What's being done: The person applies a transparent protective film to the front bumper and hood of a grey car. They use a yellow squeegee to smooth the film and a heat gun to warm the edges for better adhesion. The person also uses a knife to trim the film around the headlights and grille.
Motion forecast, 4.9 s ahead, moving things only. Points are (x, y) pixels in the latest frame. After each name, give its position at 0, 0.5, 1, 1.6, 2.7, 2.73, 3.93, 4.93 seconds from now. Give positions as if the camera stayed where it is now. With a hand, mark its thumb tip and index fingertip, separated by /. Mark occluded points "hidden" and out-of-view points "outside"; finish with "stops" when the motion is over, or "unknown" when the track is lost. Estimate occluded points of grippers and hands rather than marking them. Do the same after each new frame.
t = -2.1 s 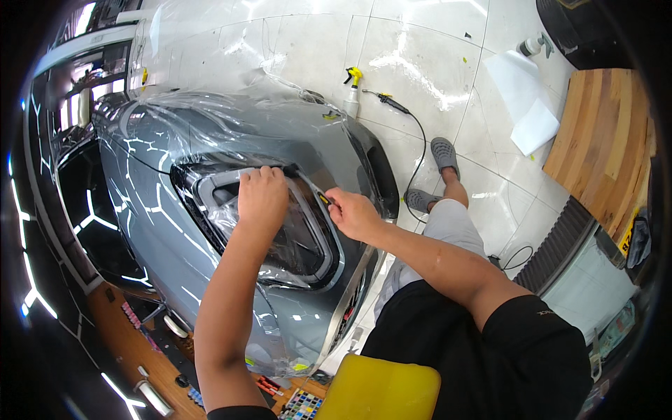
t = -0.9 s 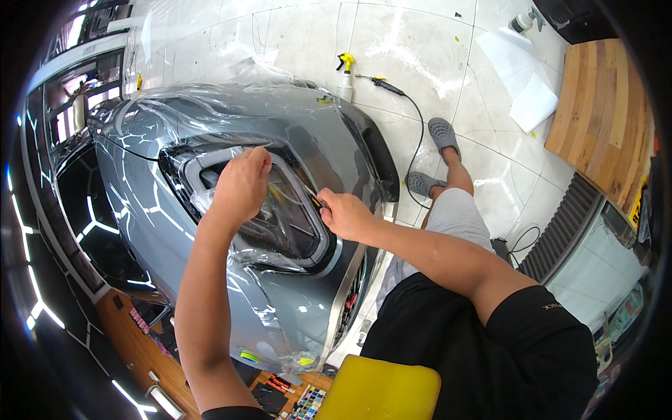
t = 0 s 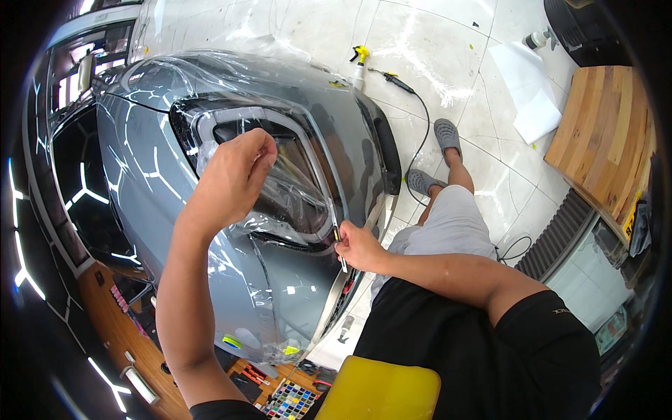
slim utility knife: (337, 236) (337, 245) (376, 216) (299, 246) (254, 220) (253, 220) (320, 228) (326, 204)
clear film offcut: (289, 189) (285, 191) (260, 168) (269, 177) (264, 167) (263, 167) (279, 172) (263, 162)
left hand: (269, 159)/(266, 155) (271, 173)/(267, 154) (247, 206)/(213, 183) (251, 215)/(256, 190) (227, 192)/(224, 193) (226, 192)/(224, 193) (253, 188)/(246, 194) (210, 156)/(209, 160)
right hand: (339, 243)/(344, 238) (334, 258)/(340, 253) (373, 231)/(376, 225) (314, 253)/(313, 244) (275, 239)/(268, 222) (277, 239)/(269, 222) (340, 234)/(337, 228) (348, 187)/(341, 184)

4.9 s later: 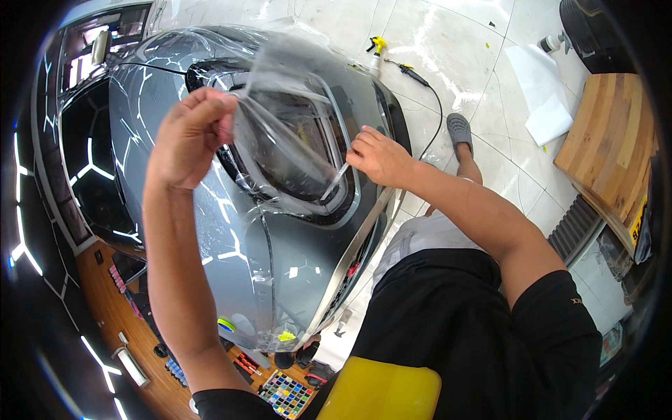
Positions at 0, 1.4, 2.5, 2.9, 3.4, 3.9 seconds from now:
slim utility knife: (338, 176) (544, 86) hidden hidden hidden hidden
yellow squeegee: (380, 391) (380, 391) (380, 391) (380, 391) (450, 360) (336, 219)
left hand: (229, 102)/(227, 107) (485, 267)/(479, 269) (263, 216)/(264, 216) (264, 177)/(267, 178) (267, 189)/(270, 188) (261, 185)/(263, 187)
right hand: (361, 161)/(355, 157) (554, 102)/(540, 82) (559, 89)/(553, 87) (483, 116)/(434, 73) outside (325, 245)/(309, 233)

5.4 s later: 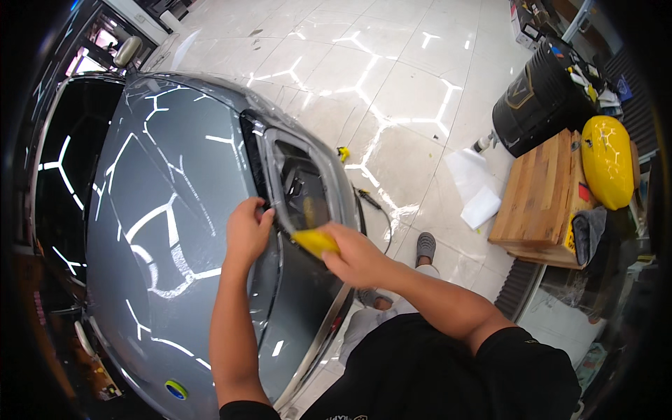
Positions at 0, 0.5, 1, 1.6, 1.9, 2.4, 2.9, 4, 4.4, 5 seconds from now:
yellow squeegee: (315, 243) (448, 367) outside stops
black and yellow steam gun with hose: (368, 197) (368, 197) (361, 206) (374, 97) (330, 35) (256, 7) (240, 34) outside (367, 140) (429, 324)
left hand: (268, 212)/(260, 206) (373, 227)/(369, 226) (369, 205)/(355, 212) (384, 96)/(364, 99) (310, 61)/(300, 67) (224, 80)/(220, 94) (203, 100)/(209, 108) (330, 79)/(336, 80) (377, 92)/(383, 94) (459, 235)/(451, 246)
right hand: (323, 260)/(315, 246) (470, 148)/(445, 139) (467, 178)/(465, 175) (378, 97)/(372, 97) (326, 28)/(320, 35) outside/(245, 10) (235, 29)/(237, 38) outside (377, 118)/(372, 145) (443, 318)/(437, 331)

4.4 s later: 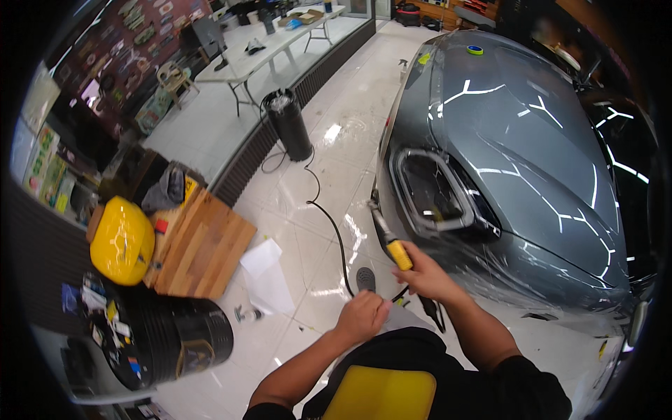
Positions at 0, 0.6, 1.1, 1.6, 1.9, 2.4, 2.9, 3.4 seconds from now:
black and yellow steam gun with hose: (399, 255) (320, 64) (376, 14) outside (505, 6) (466, 70) (401, 164) (338, 246)
black cylindrical steamer tank: (288, 125) (288, 125) (288, 125) (282, 139) (280, 141) (273, 134) (273, 127) (268, 128)
left hand: (392, 305)/(384, 308) (323, 164)/(329, 159) (280, 110)/(286, 121) (290, 127)/(298, 126) (283, 131)/(286, 133) (261, 125)/(266, 127) (262, 114)/(264, 112) (255, 112)/(253, 115)
right hand: (393, 272)/(395, 248) (326, 124)/(327, 121) (359, 15)/(378, 13) outside outside unknown

